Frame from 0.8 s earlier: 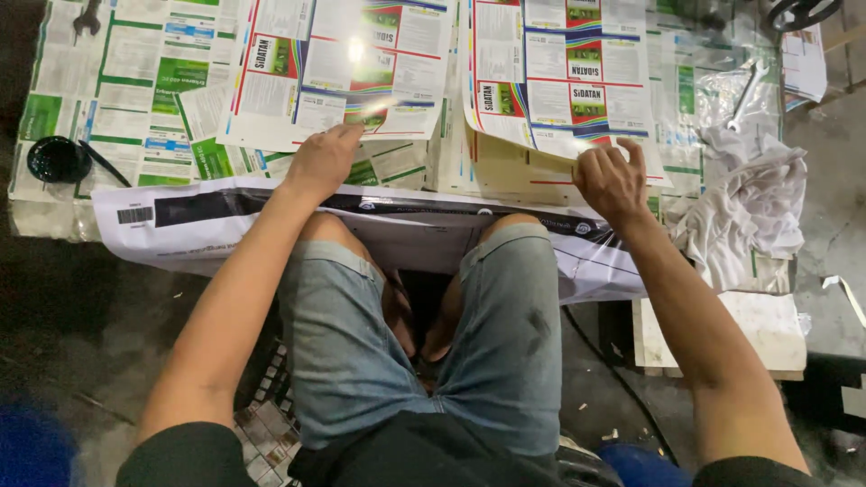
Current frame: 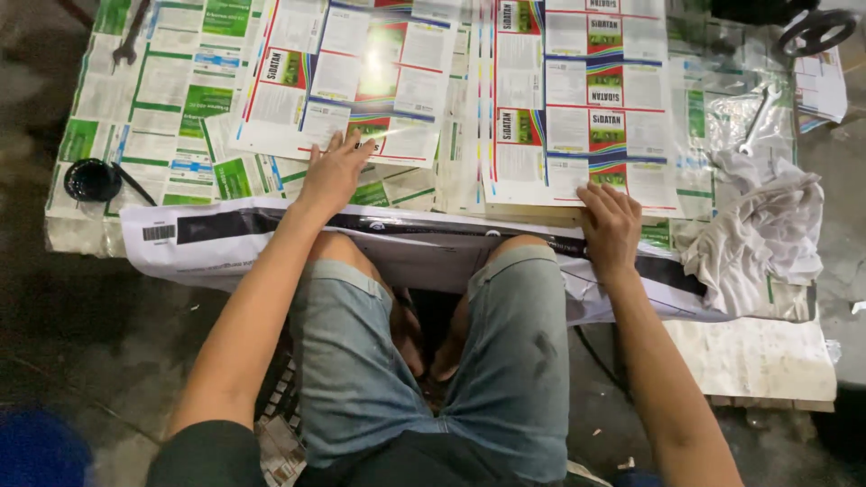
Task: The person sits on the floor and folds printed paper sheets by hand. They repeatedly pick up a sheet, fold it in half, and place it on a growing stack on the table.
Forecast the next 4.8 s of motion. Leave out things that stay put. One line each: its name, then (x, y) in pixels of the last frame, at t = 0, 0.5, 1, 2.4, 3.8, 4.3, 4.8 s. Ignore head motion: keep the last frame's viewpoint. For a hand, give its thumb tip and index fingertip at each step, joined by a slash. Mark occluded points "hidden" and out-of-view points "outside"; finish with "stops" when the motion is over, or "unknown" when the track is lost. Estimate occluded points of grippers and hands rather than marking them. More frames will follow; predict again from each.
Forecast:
printed label sheet: (349, 72) (357, 32) (353, 7) hidden hidden hidden hidden
printed label sheet: (579, 95) (576, 84) (580, 78) (581, 64) hidden hidden hidden
printed label sheet: hidden hidden (562, 173) (562, 173) (569, 94) (556, 112) (598, 104)
left hand: (362, 162)/(372, 142) (374, 121)/(383, 101) (386, 146)/(385, 111) (390, 178)/(380, 146) (469, 167)/(478, 175) (326, 155)/(322, 149) (272, 195)/(230, 170)
right hand: (584, 210)/(581, 191) (581, 209)/(579, 185) (605, 184)/(600, 159) (579, 133)/(579, 107) (683, 174)/(679, 179) (642, 185)/(649, 177) (654, 192)/(712, 165)

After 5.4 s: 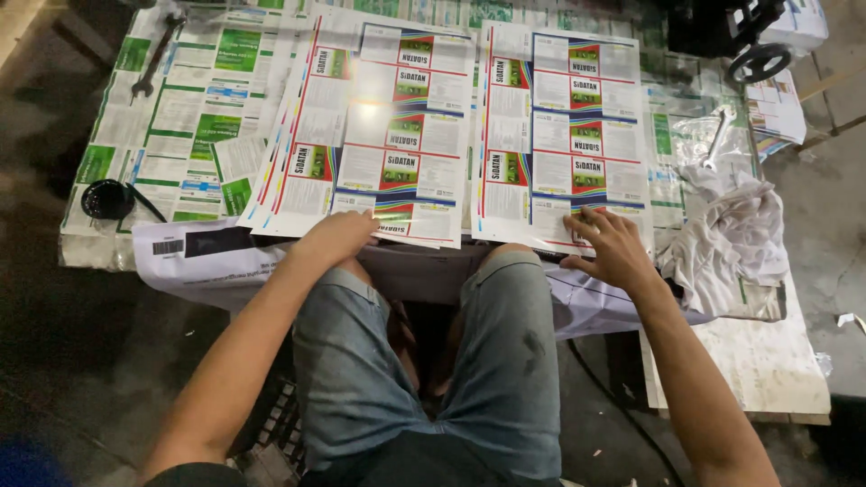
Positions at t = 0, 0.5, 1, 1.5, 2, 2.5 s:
printed label sheet: (562, 135) (571, 110) (570, 123) (569, 120) (571, 114) (562, 96)
printed label sheet: (376, 129) (383, 105) (368, 92) (380, 51) (371, 17) (371, 17)
printed label sheet: hidden (361, 209) (361, 209) (361, 209) (354, 157) (354, 136)
left hand: (368, 243)/(371, 222) (355, 200)/(358, 188) (356, 195)/(367, 186) (368, 144)/(380, 134) (390, 256)/(391, 196) (376, 235)/(387, 213)
right hand: (563, 263)/(568, 218) (602, 213)/(597, 203) (575, 232)/(572, 215) (572, 231)/(571, 212) (592, 210)/(584, 188) (560, 203)/(556, 182)

